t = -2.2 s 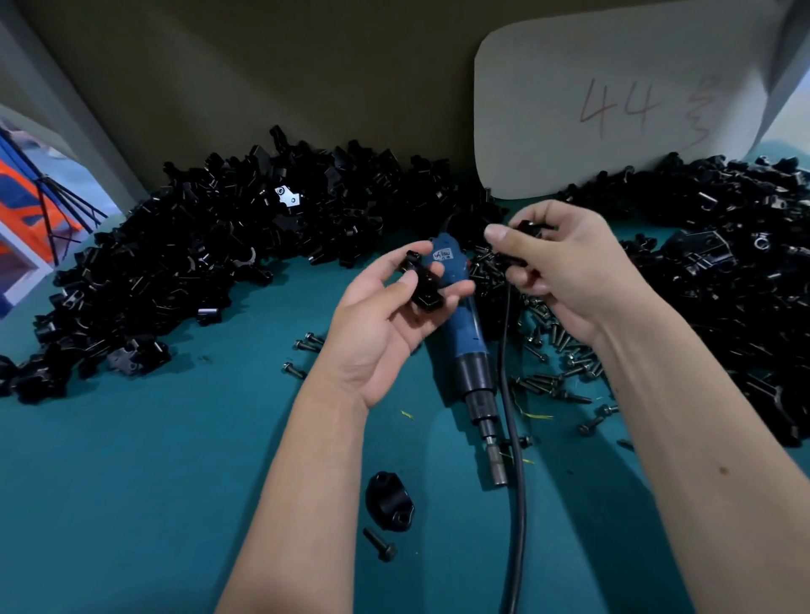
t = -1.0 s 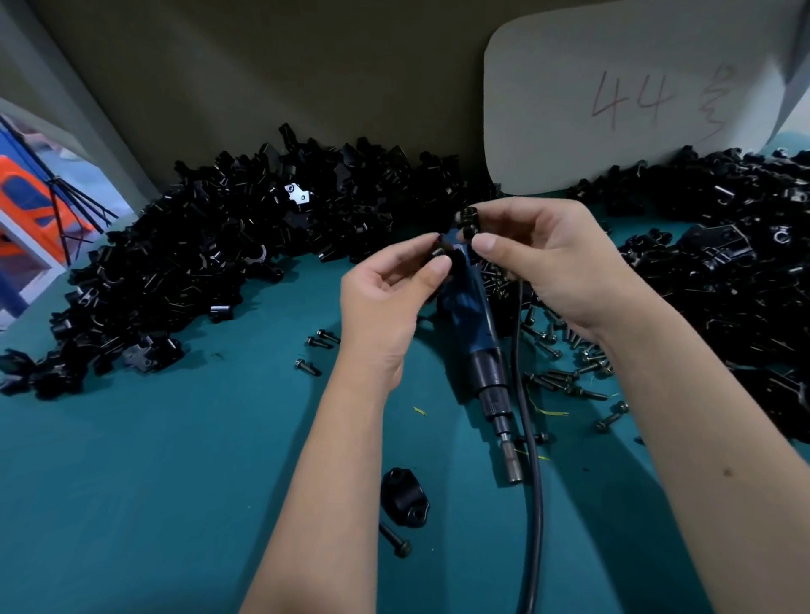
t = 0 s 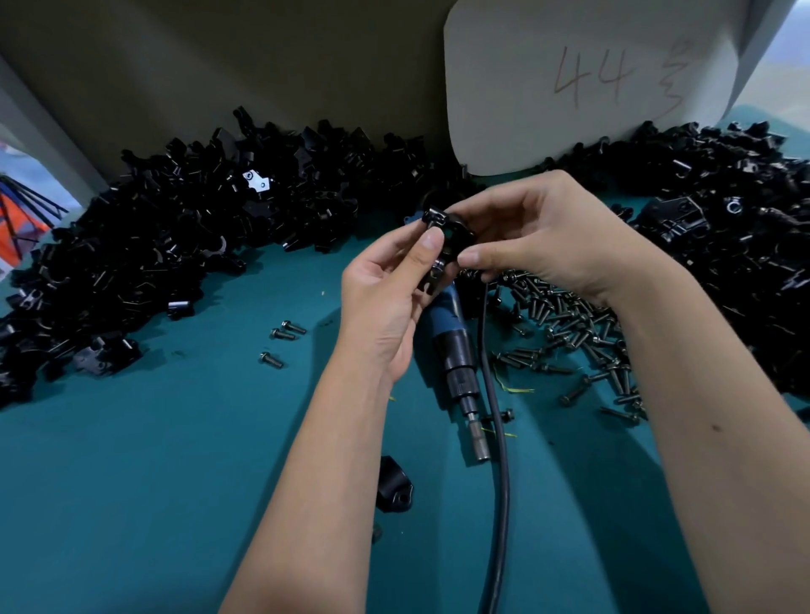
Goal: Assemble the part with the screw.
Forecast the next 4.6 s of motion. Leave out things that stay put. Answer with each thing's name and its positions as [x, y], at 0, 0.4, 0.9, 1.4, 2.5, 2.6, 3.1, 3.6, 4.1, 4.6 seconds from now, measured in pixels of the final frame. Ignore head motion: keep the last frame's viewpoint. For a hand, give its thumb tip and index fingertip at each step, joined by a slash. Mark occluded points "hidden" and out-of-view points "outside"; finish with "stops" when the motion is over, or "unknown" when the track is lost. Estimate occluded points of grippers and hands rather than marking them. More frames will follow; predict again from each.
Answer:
black clamp body: [434, 266] [436, 275] [423, 269] [448, 263] [448, 265] [447, 264] [449, 263] [452, 264] [432, 260] [413, 257]
black curved clamp cap: [448, 230] [456, 240] [438, 233] [460, 240] [459, 241] [457, 241] [462, 240] [464, 248] [441, 228] [424, 222]
metal screw: hidden hidden hidden [451, 228] [451, 228] [448, 228] [453, 226] [445, 230] [430, 210] [403, 209]
left hand: [439, 242]/[438, 227] [450, 251]/[448, 240] [428, 243]/[423, 236] [459, 254]/[450, 235] [455, 253]/[449, 235] [451, 252]/[442, 236] [451, 250]/[440, 235] [452, 254]/[446, 240] [434, 232]/[429, 228] [421, 230]/[417, 230]
right hand: [461, 261]/[446, 223] [467, 277]/[474, 233] [499, 323]/[515, 309] [462, 225]/[460, 224] [465, 222]/[472, 225] [460, 223]/[460, 221] [458, 209]/[468, 212] [447, 220]/[466, 231] [519, 346]/[516, 324] [514, 295]/[526, 308]

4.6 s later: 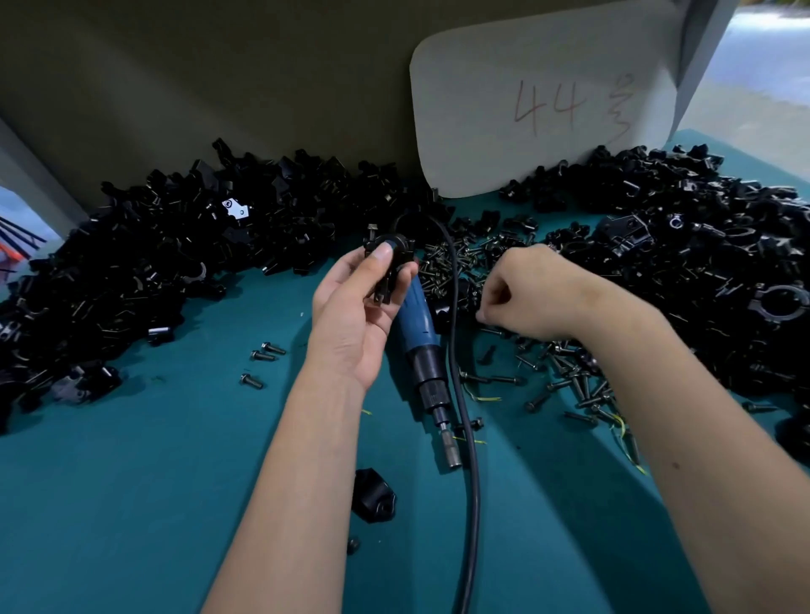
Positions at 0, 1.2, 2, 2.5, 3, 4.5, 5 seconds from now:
black clamp body: [383, 279] [378, 284] [369, 280] [371, 286] [359, 281] [352, 299] [356, 285]
black curved clamp cap: [392, 246] [382, 250] [374, 240] [374, 250] [362, 242] [355, 262] [358, 257]
metal screw: [372, 234] [365, 239] [353, 236] [359, 237] [345, 233] hidden hidden
metal screw: [490, 329] hidden [391, 231] [386, 231] [381, 231] [362, 248] [362, 249]
left hand: [391, 253]/[386, 253] [401, 258]/[382, 252] [383, 253]/[371, 243] [393, 262]/[377, 254] [378, 258]/[364, 247] [348, 251]/[352, 257] [344, 226]/[354, 260]
right hand: [482, 310]/[493, 322] [380, 213]/[409, 242] [386, 215]/[372, 229] [379, 225]/[398, 242] [382, 220]/[375, 233] [350, 277]/[362, 245] [352, 274]/[363, 239]

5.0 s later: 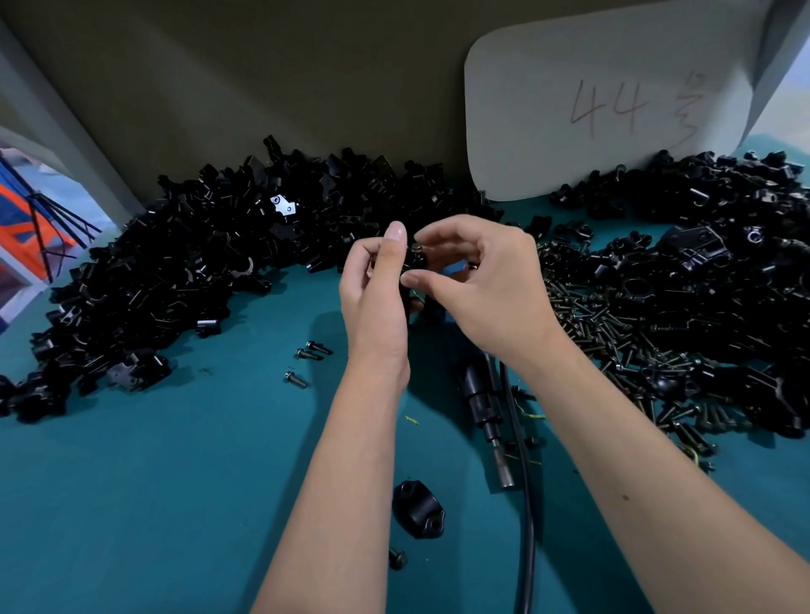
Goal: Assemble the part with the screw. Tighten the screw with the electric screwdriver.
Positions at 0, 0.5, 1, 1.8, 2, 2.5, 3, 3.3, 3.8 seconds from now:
blue electric screwdriver: [473, 358] [473, 358] [470, 355] [583, 228] [600, 221] [587, 230] [584, 231] stops
black clamp body: [409, 289] [394, 282] [397, 293] [411, 324] [415, 339] [426, 338] stops
black curved clamp cap: [413, 260] [392, 259] [403, 284] [429, 322] [432, 337] [440, 336] stops
metal screw: hidden [368, 256] [396, 277] [441, 312] [447, 326] [454, 328] stops
metal screw: [418, 252] [406, 255] [406, 277] [443, 322] hidden hidden hidden hidden hidden
left hand: [401, 227]/[408, 263] [398, 251]/[396, 266] [398, 278]/[390, 296] [432, 302]/[412, 331] [437, 317]/[413, 333] [446, 325]/[420, 331] stops
right hand: [406, 277]/[419, 241] [395, 282]/[406, 254] [424, 317]/[472, 296] [593, 132]/[583, 171] [624, 126]/[624, 149] [611, 139]/[623, 156] stops

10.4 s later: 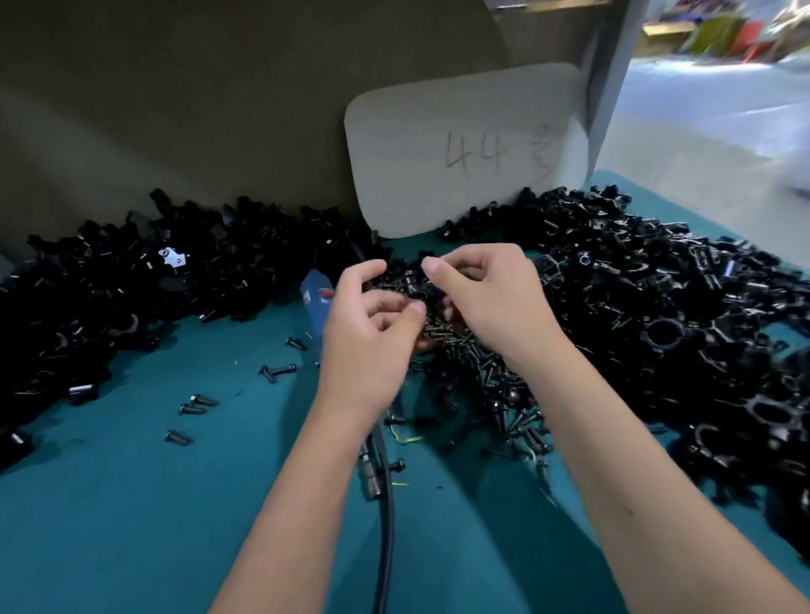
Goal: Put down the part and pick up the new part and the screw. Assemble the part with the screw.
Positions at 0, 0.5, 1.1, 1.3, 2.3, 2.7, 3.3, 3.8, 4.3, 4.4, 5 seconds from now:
black clamp body: hidden hidden hidden hidden hidden hidden [270, 333] [299, 320] [294, 322] [289, 325] [296, 319]
black curved clamp cap: hidden hidden hidden hidden [305, 287] [302, 292] [309, 288] [342, 276] [337, 279] [333, 285] [303, 295]
left hand: [414, 305]/[391, 266] [513, 311]/[516, 289] [442, 268]/[461, 262] [438, 269]/[455, 262] [262, 316]/[255, 327] [279, 300]/[261, 292] [268, 324]/[271, 302] [293, 333]/[297, 285] [303, 325]/[298, 297] [299, 329]/[294, 305] [306, 321]/[291, 284]
right hand: [426, 258]/[429, 278] [527, 234]/[544, 244] [446, 259]/[432, 236] [439, 252]/[432, 250] [290, 294]/[294, 281] [287, 302]/[290, 283] [308, 317]/[303, 280] [348, 239]/[325, 285] [331, 288]/[328, 271] [325, 304]/[320, 273] [304, 312]/[308, 280]

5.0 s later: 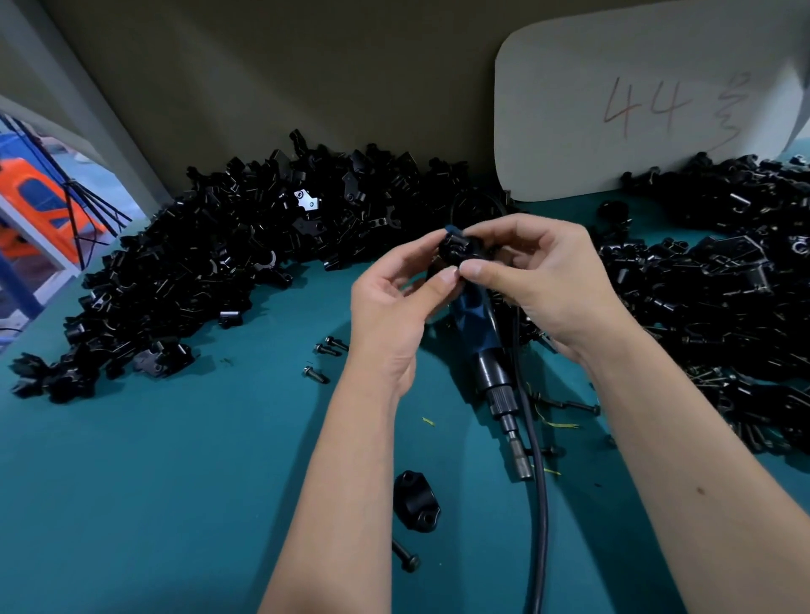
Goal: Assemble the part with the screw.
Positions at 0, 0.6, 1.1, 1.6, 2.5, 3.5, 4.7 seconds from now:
black clamp body: [444, 273] [484, 281] [475, 284] [479, 291] [486, 286] [487, 286] [456, 286]
black curved clamp cap: [461, 248] [499, 239] [490, 250] [494, 259] [500, 257] [497, 256] [472, 258]
metal screw: hidden hidden hidden [534, 270] [493, 240] [497, 241] [455, 238]
left hand: [453, 278]/[446, 235] [496, 260]/[497, 246] [482, 256]/[477, 254] [483, 259]/[483, 260] [488, 259]/[496, 254] [497, 276]/[486, 246] [457, 257]/[465, 259]
right hand: [461, 267]/[467, 233] [505, 261]/[501, 229] [535, 330]/[555, 323] [538, 276]/[539, 271] [504, 230]/[510, 230] [506, 248]/[501, 230] [571, 400]/[577, 397]

